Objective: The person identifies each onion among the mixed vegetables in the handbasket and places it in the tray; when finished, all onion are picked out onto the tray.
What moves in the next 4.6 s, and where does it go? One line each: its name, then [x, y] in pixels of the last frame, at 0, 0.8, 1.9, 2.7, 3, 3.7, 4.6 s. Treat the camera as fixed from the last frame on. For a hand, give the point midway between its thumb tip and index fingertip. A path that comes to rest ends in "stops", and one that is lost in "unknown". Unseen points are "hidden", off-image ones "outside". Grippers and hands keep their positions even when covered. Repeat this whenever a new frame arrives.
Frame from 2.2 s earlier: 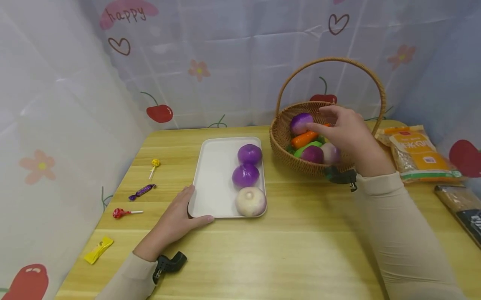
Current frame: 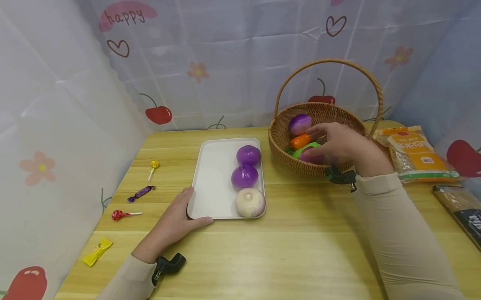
magenta-purple onion: [311, 155] [311, 155] [309, 155] [309, 155] [309, 154] [307, 148] [307, 137]
right hand: [305, 144] [306, 151] [302, 159] [304, 159] [304, 158] [306, 143] [307, 132]

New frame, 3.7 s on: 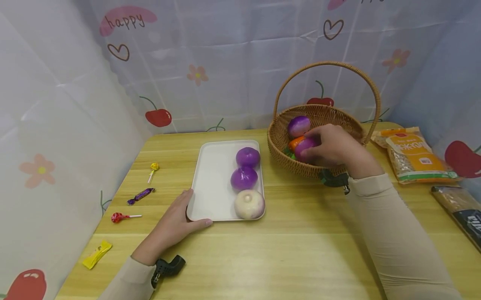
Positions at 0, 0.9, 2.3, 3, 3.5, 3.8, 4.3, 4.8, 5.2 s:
magenta-purple onion: [305, 149] [306, 138] [284, 132] [242, 155] [219, 177] [215, 189] [213, 198] stops
right hand: [305, 145] [306, 133] [285, 129] [240, 151] [217, 176] [212, 188] [210, 197] stops

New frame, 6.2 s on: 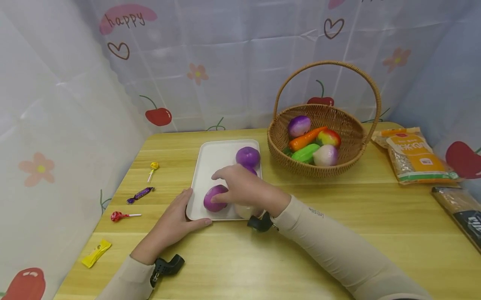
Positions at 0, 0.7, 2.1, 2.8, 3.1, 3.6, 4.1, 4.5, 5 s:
right hand: [214, 189] [239, 152] [321, 129] [319, 136] [318, 139] [316, 144] [316, 147] [317, 152] [318, 157]

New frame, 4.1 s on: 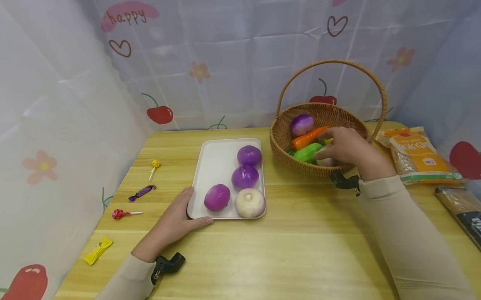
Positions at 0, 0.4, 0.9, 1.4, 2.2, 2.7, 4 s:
white onion with purple tint: [326, 158] [326, 157] [325, 157] [323, 155] [318, 139] [290, 128] [216, 171]
right hand: [318, 147] [320, 152] [320, 156] [320, 153] [315, 135] [287, 125] [212, 168]

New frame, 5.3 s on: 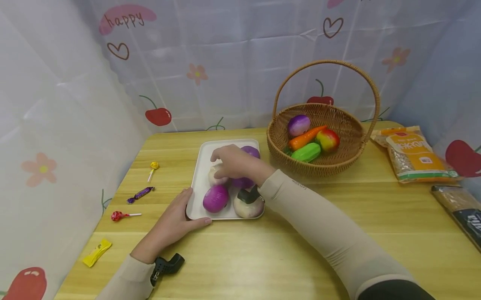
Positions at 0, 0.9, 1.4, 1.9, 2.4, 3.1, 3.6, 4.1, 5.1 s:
right hand: [215, 168] [226, 133] [258, 116] [286, 109] [298, 110] [299, 113] [297, 115] [296, 121] [296, 123]

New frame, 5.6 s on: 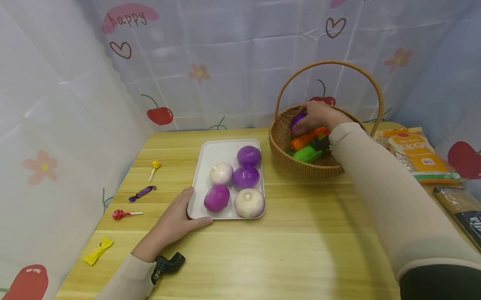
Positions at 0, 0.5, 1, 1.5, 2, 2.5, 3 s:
purple onion with pale side: [300, 123] [298, 120] [296, 115] [285, 116] [244, 129] [223, 146] hidden
right hand: [298, 122] [297, 118] [293, 113] [282, 115] [243, 129] [223, 144] unknown

